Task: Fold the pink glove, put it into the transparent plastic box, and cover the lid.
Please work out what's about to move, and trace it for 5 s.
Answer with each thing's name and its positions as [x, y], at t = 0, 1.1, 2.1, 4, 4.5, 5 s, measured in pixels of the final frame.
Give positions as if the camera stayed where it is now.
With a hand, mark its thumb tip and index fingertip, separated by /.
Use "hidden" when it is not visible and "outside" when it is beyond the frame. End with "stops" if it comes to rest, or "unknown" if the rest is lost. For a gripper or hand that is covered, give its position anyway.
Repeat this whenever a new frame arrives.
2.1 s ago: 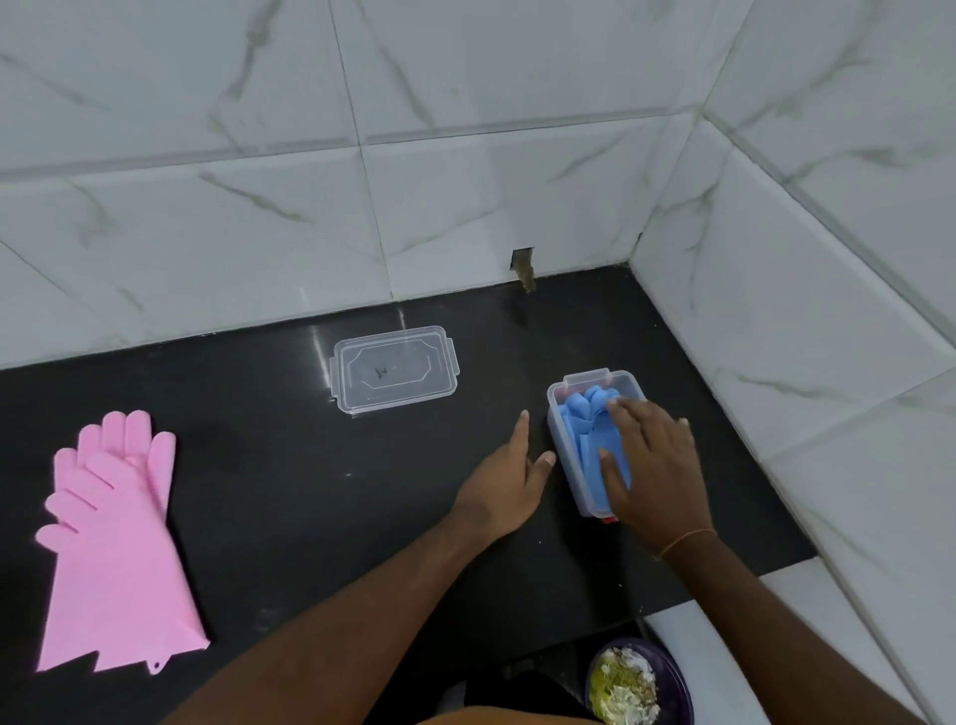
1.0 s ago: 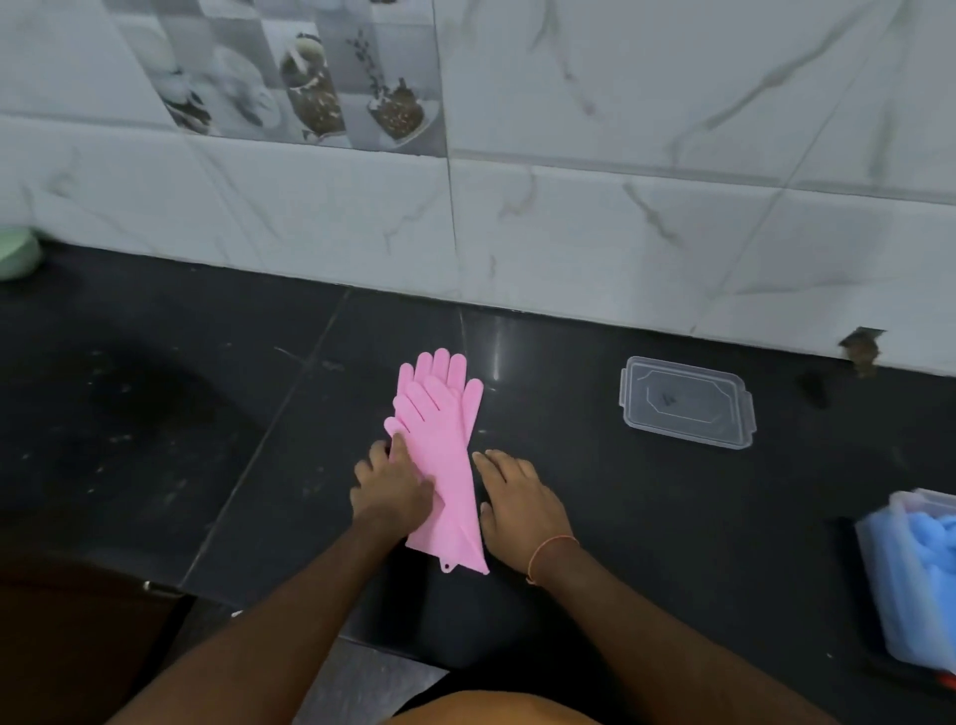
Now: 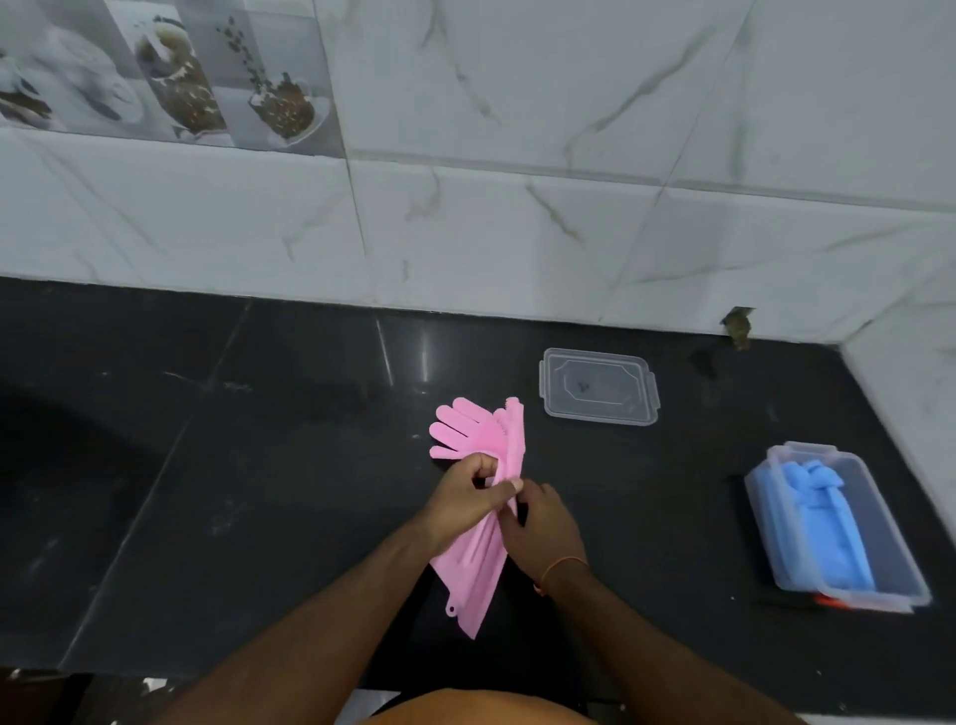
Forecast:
pink rubber glove: [502, 501] [615, 538] [594, 535] [602, 547] stops
pink rubber glove: [466, 486] [475, 520] [481, 529] [517, 554] [528, 543] [528, 543]
left hand: [513, 483]/[504, 484] [461, 500]/[417, 459] [522, 540]/[519, 484] [524, 460]/[500, 465] [530, 544]/[510, 508] [525, 507]/[510, 458]
right hand: [497, 503]/[502, 494] [605, 522]/[614, 475] [576, 528]/[583, 480] [656, 628]/[649, 612] [658, 632]/[654, 618] [653, 620]/[649, 607]

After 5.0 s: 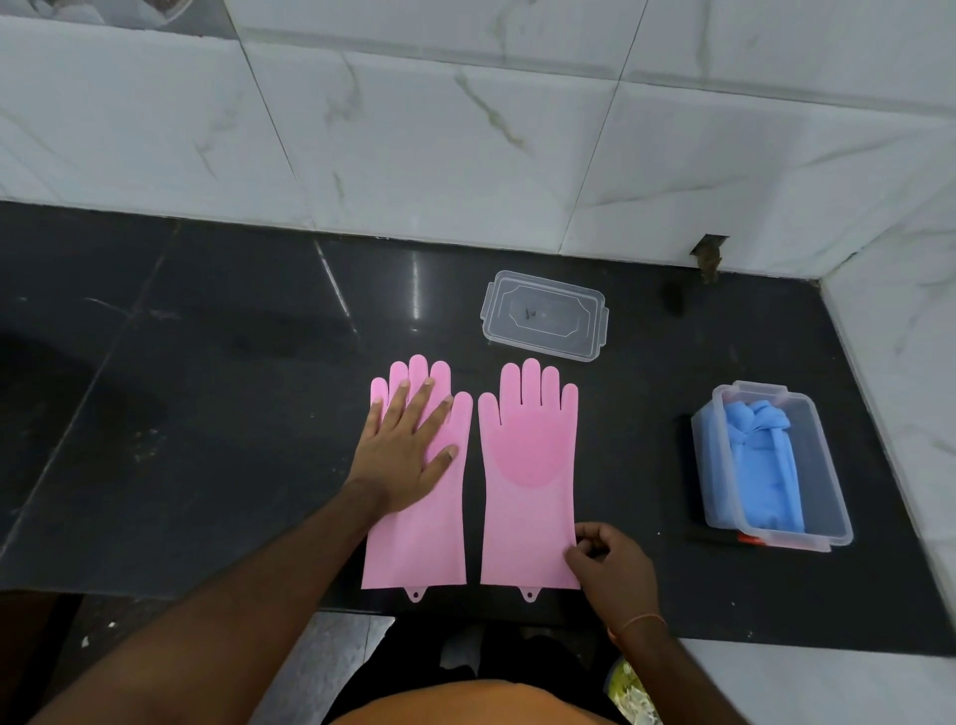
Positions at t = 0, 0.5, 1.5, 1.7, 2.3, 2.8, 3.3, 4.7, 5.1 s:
pink rubber glove: [529, 478] [534, 485] [420, 468] [414, 469] [411, 468] [413, 474] [415, 476] [414, 471] [414, 449]
left hand: [452, 442]/[444, 393] [584, 427]/[553, 419] [366, 426]/[360, 441] [361, 426]/[356, 440] [365, 427]/[365, 437] [366, 439]/[367, 443] [369, 434]/[366, 437] [440, 382]/[421, 363] [360, 497]/[373, 486]
right hand: [571, 551]/[567, 539] [555, 571]/[569, 583] [411, 562]/[409, 549] [400, 571]/[402, 557] [377, 577]/[386, 559] [449, 415]/[458, 428] [448, 380]/[452, 397] [470, 512]/[456, 498] [460, 470]/[445, 464]

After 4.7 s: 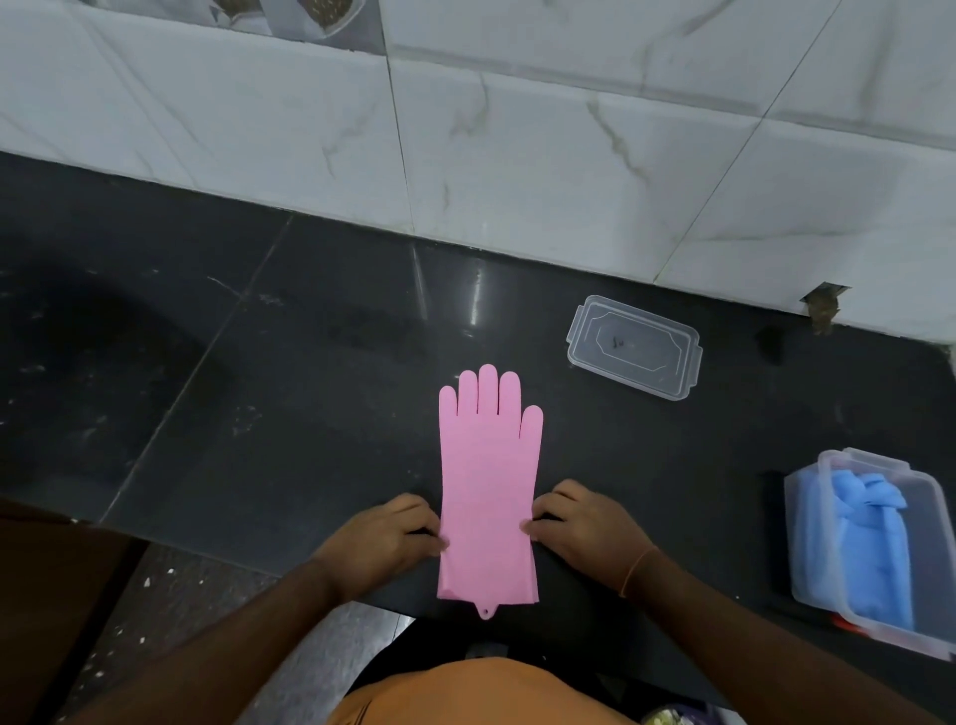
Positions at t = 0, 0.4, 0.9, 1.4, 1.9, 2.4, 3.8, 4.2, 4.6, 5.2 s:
pink rubber glove: [488, 487] [491, 465] [491, 438] [490, 433] [499, 440] [596, 449] [896, 551] [890, 562] [858, 558] [860, 556]
left hand: [531, 405]/[510, 381] [438, 506]/[447, 495] [448, 427]/[447, 443] [475, 441]/[449, 412] [492, 430]/[494, 407] [583, 433]/[576, 413] [904, 546]/[826, 482] [906, 517]/[927, 483] [899, 507]/[876, 484] [877, 504]/[891, 495]
right hand: [538, 538]/[526, 521] [535, 495]/[519, 485] [530, 455]/[534, 463] [509, 442]/[547, 425] [517, 424]/[531, 424] [617, 438]/[620, 431] [930, 539]/outside [912, 537]/[913, 488] [863, 540]/[867, 490] [874, 532]/[873, 492]

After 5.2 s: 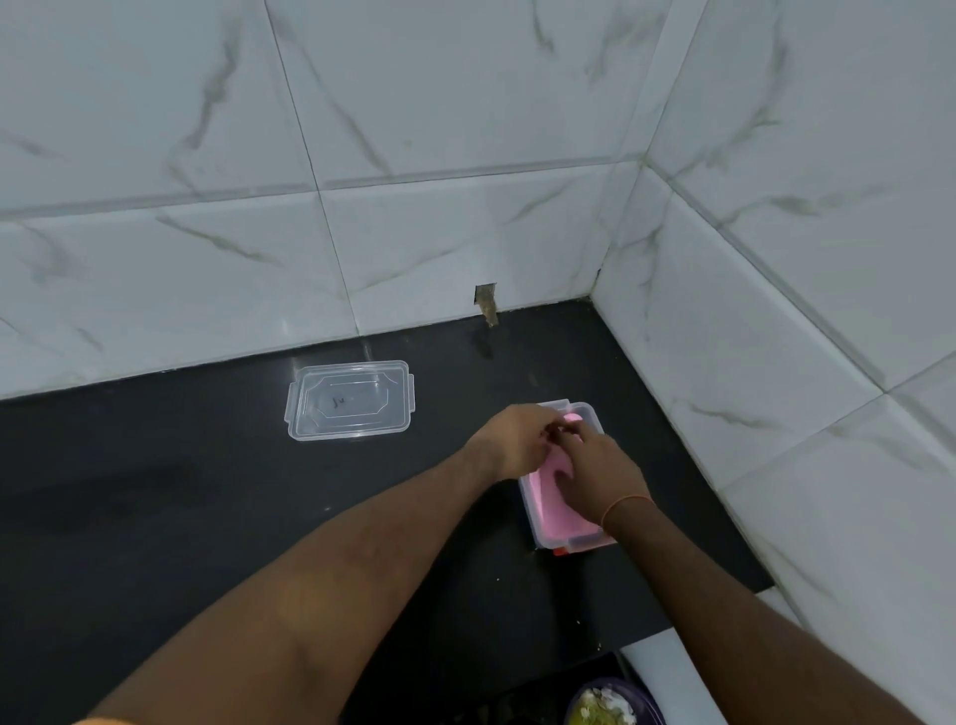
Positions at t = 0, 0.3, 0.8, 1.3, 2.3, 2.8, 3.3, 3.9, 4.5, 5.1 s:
pink rubber glove: [556, 490] [562, 509] [560, 466] [560, 466] [560, 466] [560, 466] [560, 466] [493, 456] [292, 494] [263, 506]
transparent plastic lid: [350, 401] [350, 401] [374, 400] [359, 398] [420, 384] [560, 458] [571, 474] [498, 454] [303, 490] [273, 500]
transparent plastic box with red latches: [568, 481] [568, 481] [568, 481] [568, 481] [568, 481] [568, 481] [568, 482] [494, 461] [299, 499] [271, 512]
left hand: [543, 445]/[555, 431] [505, 420]/[513, 396] [337, 402]/[326, 376] [273, 408]/[290, 408] [354, 347]/[359, 366] [527, 384]/[533, 384] [543, 405]/[549, 399] [445, 415]/[454, 410] [226, 498]/[225, 492] [201, 528]/[198, 523]
right hand: [555, 466]/[546, 435] [527, 431]/[523, 409] [419, 413]/[418, 390] [411, 407]/[407, 406] [456, 407]/[473, 407] [591, 500]/[614, 507] [605, 521]/[613, 530] [543, 482]/[563, 473] [361, 470]/[360, 444] [332, 470]/[335, 476]

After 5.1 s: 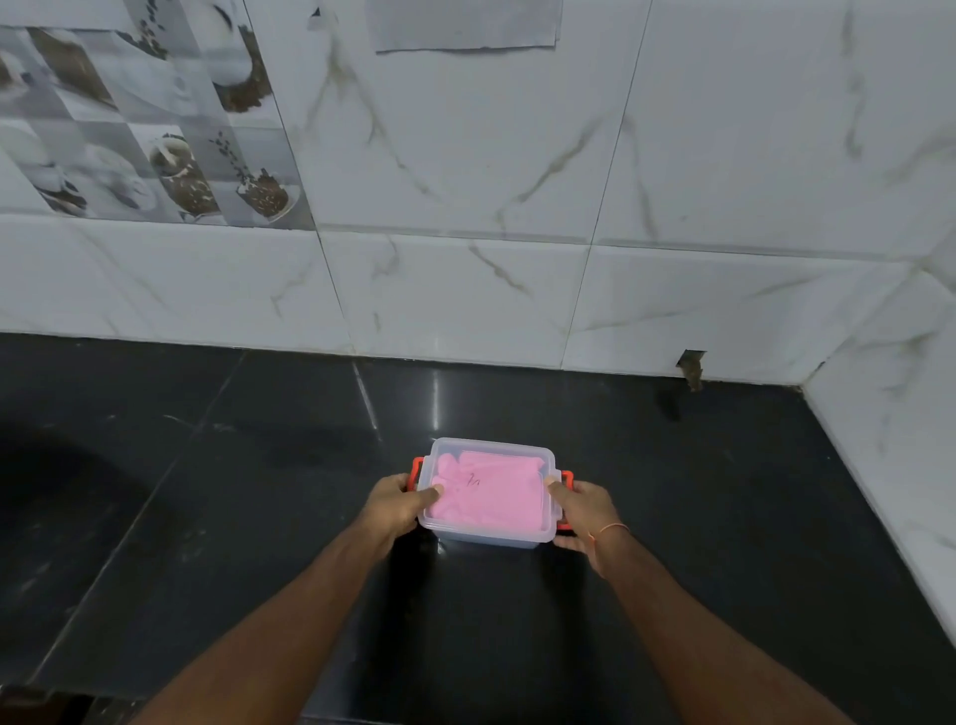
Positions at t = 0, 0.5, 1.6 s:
pink rubber glove: [490, 490] [490, 490] [495, 531]
transparent plastic lid: [490, 489] [492, 489] [495, 530]
transparent plastic box with red latches: [490, 498] [492, 496] [495, 538]
left hand: [439, 492]/[430, 487] [430, 482]/[420, 451] [480, 513]/[476, 466]
right hand: [548, 479]/[549, 485] [549, 490]/[572, 460] [517, 519]/[523, 473]

